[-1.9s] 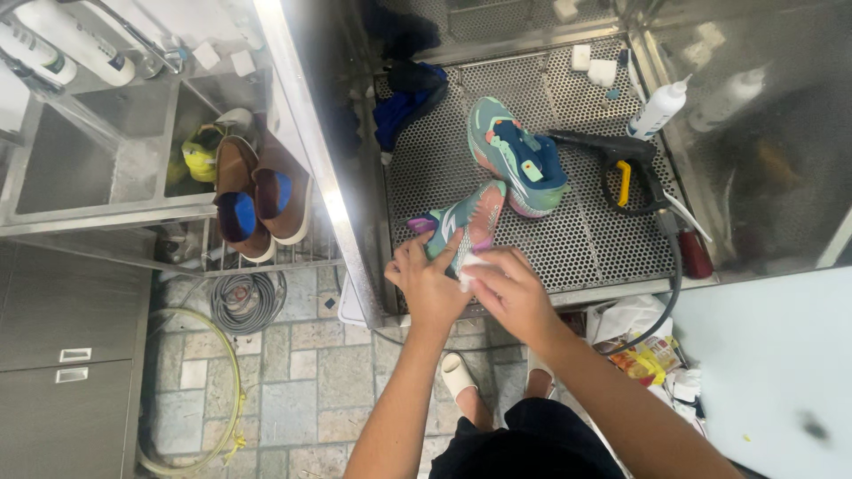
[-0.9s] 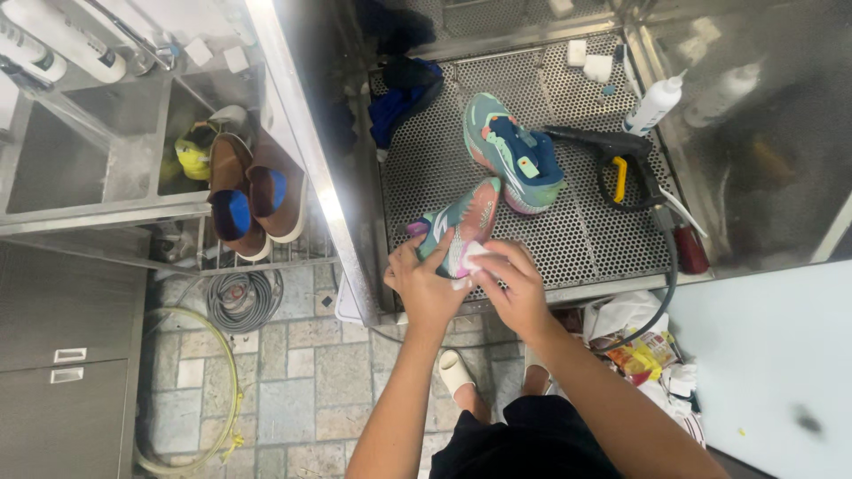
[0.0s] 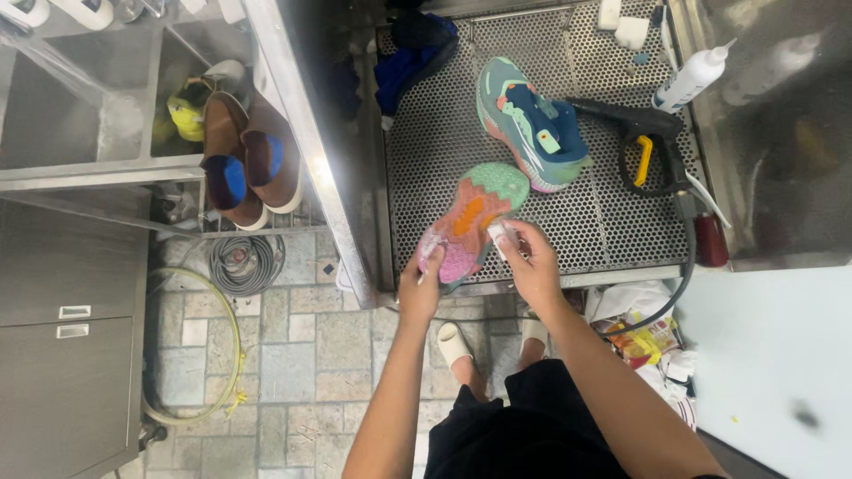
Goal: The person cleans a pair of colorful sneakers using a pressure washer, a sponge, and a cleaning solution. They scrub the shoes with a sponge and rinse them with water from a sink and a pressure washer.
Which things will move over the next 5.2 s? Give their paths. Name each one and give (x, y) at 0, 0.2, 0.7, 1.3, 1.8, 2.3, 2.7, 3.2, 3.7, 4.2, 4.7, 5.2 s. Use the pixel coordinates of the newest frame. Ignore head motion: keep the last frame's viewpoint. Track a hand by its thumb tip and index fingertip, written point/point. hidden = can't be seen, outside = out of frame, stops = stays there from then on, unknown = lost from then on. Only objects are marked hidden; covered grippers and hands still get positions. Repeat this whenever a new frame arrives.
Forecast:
teal and coral sneaker: (471, 218) (462, 226) (463, 233) (462, 225) (465, 225) (466, 218) (462, 227) (453, 229) (481, 220) (495, 218) (481, 226) (478, 226)
small white sponge: (501, 236) (484, 246) (459, 266) (439, 284) (435, 293) (431, 273) (441, 287) (457, 277) (469, 254) (485, 257) (545, 228) (495, 248)
left hand: (440, 252)/(436, 244) (425, 257)/(394, 239) (463, 287)/(412, 246) (456, 285)/(407, 245) (460, 283)/(412, 246) (460, 285)/(411, 244) (461, 289)/(414, 245) (455, 289)/(403, 243) (491, 260)/(439, 231) (493, 253)/(449, 227) (501, 262)/(439, 237) (492, 255)/(425, 244)
right hand: (500, 244)/(501, 226) (487, 255)/(488, 235) (455, 275)/(452, 258) (454, 291)/(440, 283) (451, 288)/(439, 287) (444, 283)/(430, 280) (461, 291)/(443, 293) (471, 282)/(459, 283) (468, 270)/(463, 257) (488, 274)/(488, 263) (544, 240)/(547, 230) (491, 264)/(501, 255)

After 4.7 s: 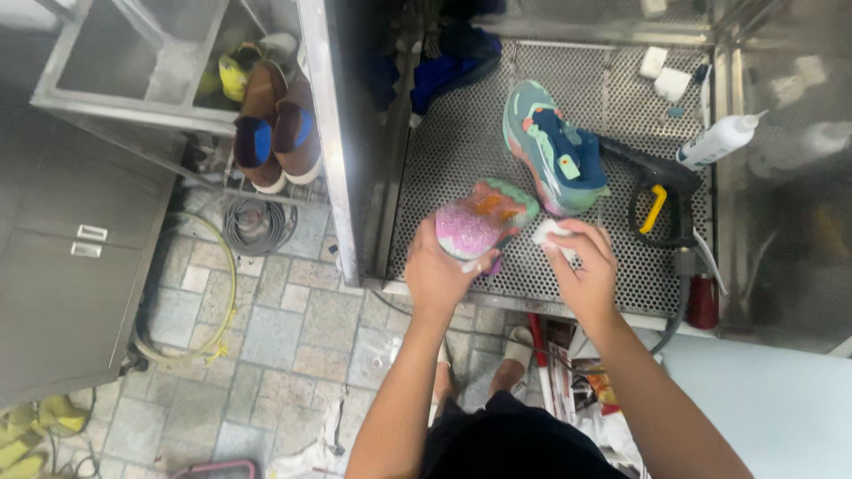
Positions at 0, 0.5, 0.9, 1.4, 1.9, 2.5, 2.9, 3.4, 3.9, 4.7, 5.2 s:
teal and coral sneaker: (486, 217) (483, 216) (488, 211) (473, 217) (478, 215) (477, 215) (481, 226) (458, 226) (465, 227) (455, 239) (451, 235)
small white sponge: (549, 236) (494, 240) (465, 265) (479, 266) (488, 266) (505, 255) (502, 259) (505, 240) (436, 255) (468, 242) (493, 226)
left hand: (496, 257)/(443, 216) (489, 247)/(427, 218) (478, 264)/(449, 231) (481, 265)/(451, 230) (488, 272)/(457, 231) (497, 277)/(462, 238) (478, 300)/(461, 257) (414, 279)/(417, 230) (443, 283)/(420, 227) (423, 278)/(420, 225) (424, 277)/(417, 224)
right hand: (544, 247)/(550, 238) (485, 255)/(497, 249) (465, 273)/(475, 270) (477, 276)/(487, 275) (485, 276)/(496, 275) (498, 263)/(509, 264) (499, 269)/(506, 263) (500, 255)/(508, 237) (443, 271)/(443, 254) (482, 253)/(472, 241) (492, 238)/(494, 230)

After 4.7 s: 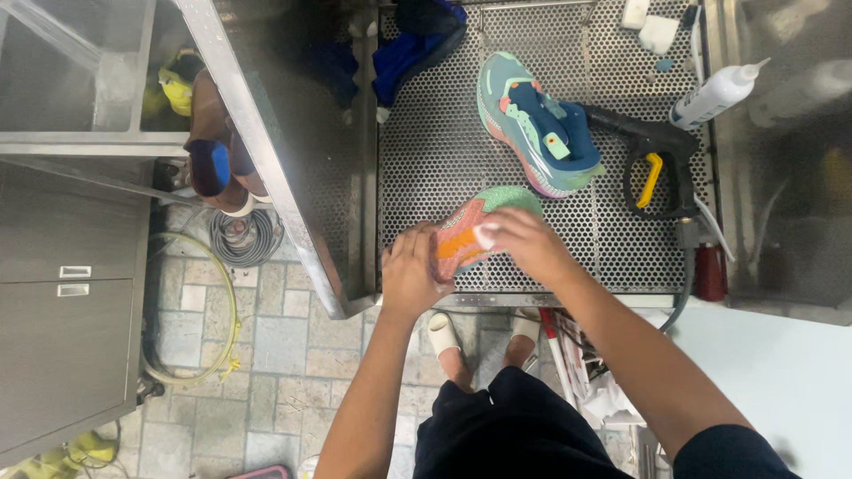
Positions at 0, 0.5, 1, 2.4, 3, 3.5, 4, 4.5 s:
small white sponge: (485, 236) (507, 213) (490, 217) (465, 205) (493, 196) (508, 229) (440, 252) (445, 253)
right hand: (502, 243)/(489, 234) (508, 225)/(509, 217) (486, 234)/(483, 228) (461, 215)/(462, 209) (487, 208)/(490, 186) (504, 242)/(502, 219) (447, 259)/(445, 245) (448, 272)/(444, 257)

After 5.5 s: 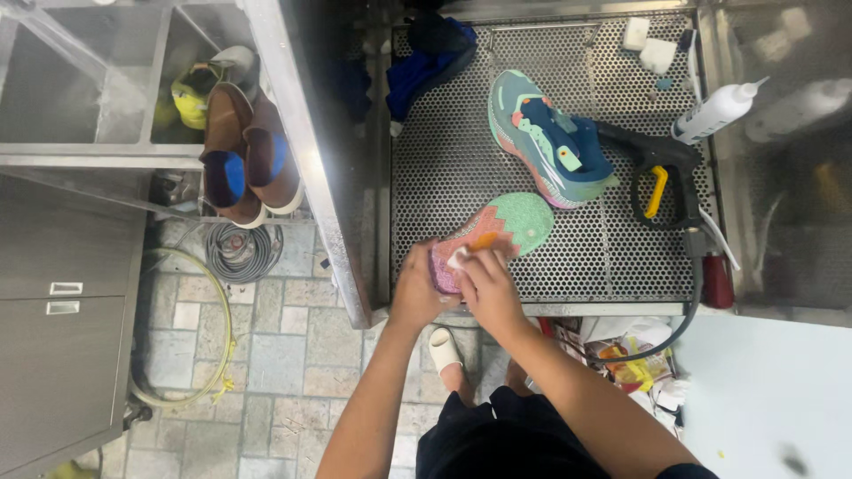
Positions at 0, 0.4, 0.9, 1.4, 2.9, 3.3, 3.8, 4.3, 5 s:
teal and coral sneaker: (490, 236) (490, 234) (491, 217) (495, 228) (501, 239) (476, 217) (453, 225) (503, 229) (503, 229)
teal and coral sneaker: (549, 140) (549, 140) (549, 140) (549, 140) (549, 140) (549, 140) (549, 140) (549, 140) (519, 180)
small white sponge: (458, 258) (579, 232) (566, 224) (565, 228) (566, 215) (640, 225) (716, 222) (751, 206) (801, 183)
black pressure washer gun with yellow trigger: (662, 154) (662, 154) (662, 154) (662, 154) (662, 154) (662, 154) (662, 154) (662, 154) (695, 177)
left hand: (461, 292)/(435, 237) (450, 297)/(438, 231) (462, 247)/(466, 206) (479, 273)/(463, 212) (489, 280)/(448, 226) (482, 263)/(435, 232) (452, 259)/(449, 261) (610, 235)/(601, 212) (568, 246)/(542, 231)
right hand: (461, 273)/(461, 258) (562, 240)/(569, 225) (536, 244)/(548, 225) (548, 244)/(548, 230) (541, 234)/(547, 218) (616, 245)/(629, 239) (686, 244)/(696, 232) (725, 228)/(744, 203) (707, 233)/(706, 214)

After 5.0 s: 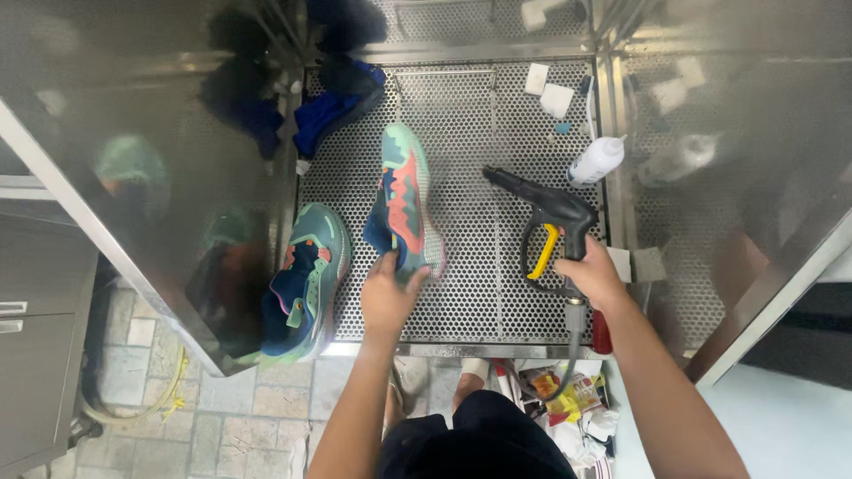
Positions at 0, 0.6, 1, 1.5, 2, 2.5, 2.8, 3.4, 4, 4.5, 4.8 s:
teal and coral sneaker: (403, 204) (411, 174) (412, 174) (412, 172) (412, 169) (407, 164) (412, 168) (407, 189) stops
black pressure washer gun with yellow trigger: (556, 210) (548, 331) (490, 339) (478, 331) (464, 330) (470, 332) (487, 348) (487, 341) (455, 322) (463, 320) (491, 349)
left hand: (420, 275)/(398, 258) (409, 215)/(411, 219) (415, 212)/(425, 207) (415, 217)/(424, 214) (414, 211)/(422, 209) (403, 200)/(413, 197) (413, 211)/(400, 186) (414, 241)/(399, 205) (415, 241)/(401, 207) (412, 233)/(399, 200) (384, 206)/(372, 175)
right hand: (557, 266)/(560, 247) (554, 367)/(545, 372) (489, 368)/(497, 382) (464, 362)/(481, 361) (452, 360)/(470, 340) (457, 358)/(473, 367) (477, 371)/(486, 385) (474, 360)/(489, 390) (444, 338)/(469, 368) (459, 344)/(462, 348) (482, 378)/(493, 381)

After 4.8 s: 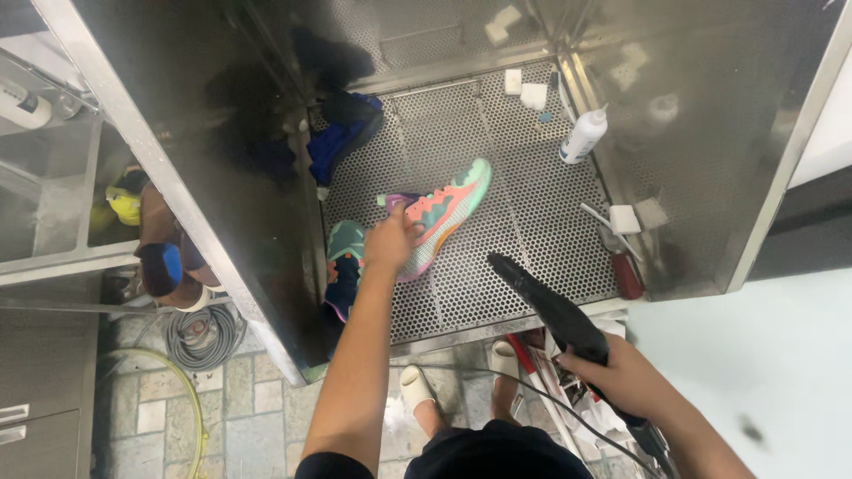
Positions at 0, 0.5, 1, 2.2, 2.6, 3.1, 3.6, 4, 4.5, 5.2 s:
teal and coral sneaker: (437, 216) (446, 211) (443, 212) (444, 219) (448, 222) (427, 212) (414, 215) stops
black pressure washer gun with yellow trigger: (570, 323) (578, 309) (584, 285) (585, 280) (586, 271) (606, 273) (597, 274) (582, 275) (572, 280) (576, 280)
left hand: (421, 230)/(404, 204) (436, 245)/(415, 199) (436, 250)/(417, 201) (437, 264)/(450, 226) (439, 269)/(454, 232) (415, 234)/(424, 221) (447, 242)/(443, 222) (450, 243)/(447, 225) (451, 246)/(445, 228) (450, 248)/(446, 233)
right hand: (560, 362)/(569, 365) (565, 344)/(577, 346) (574, 314)/(590, 325) (572, 308)/(586, 328) (573, 299)/(582, 314) (597, 310)/(613, 327) (590, 309)/(613, 326) (576, 313)/(600, 328) (568, 314)/(586, 314) (571, 312)/(586, 321)

